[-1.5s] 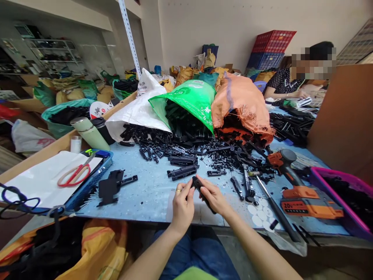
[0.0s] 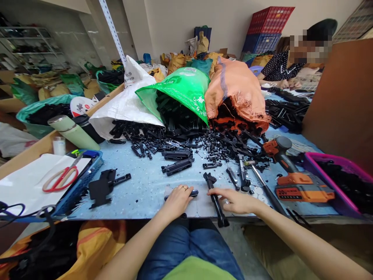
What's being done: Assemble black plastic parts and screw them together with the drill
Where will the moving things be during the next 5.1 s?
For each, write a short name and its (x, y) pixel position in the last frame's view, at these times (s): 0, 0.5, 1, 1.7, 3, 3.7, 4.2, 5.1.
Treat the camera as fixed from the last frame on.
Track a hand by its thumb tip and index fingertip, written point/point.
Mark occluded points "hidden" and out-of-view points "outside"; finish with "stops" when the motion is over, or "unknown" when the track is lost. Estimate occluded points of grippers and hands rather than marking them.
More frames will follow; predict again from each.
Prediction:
black plastic arm piece: (216, 201) (206, 207) (202, 204) (210, 203) (208, 204) (209, 206) (211, 251) hidden
black plastic channel bar: (186, 194) (187, 195) (186, 199) (195, 195) (191, 195) (195, 199) (202, 252) hidden
left hand: (192, 198)/(195, 189) (195, 197)/(198, 189) (202, 211)/(196, 197) (206, 154)/(207, 155) (184, 191)/(179, 185) (198, 205)/(191, 198) (186, 264)/(210, 230) (149, 148)/(146, 148)
right hand: (223, 206)/(208, 195) (216, 210)/(211, 205) (208, 207)/(212, 202) (219, 197)/(220, 193) (205, 197)/(206, 194) (214, 211)/(222, 201) (178, 227)/(177, 207) (193, 130)/(196, 131)

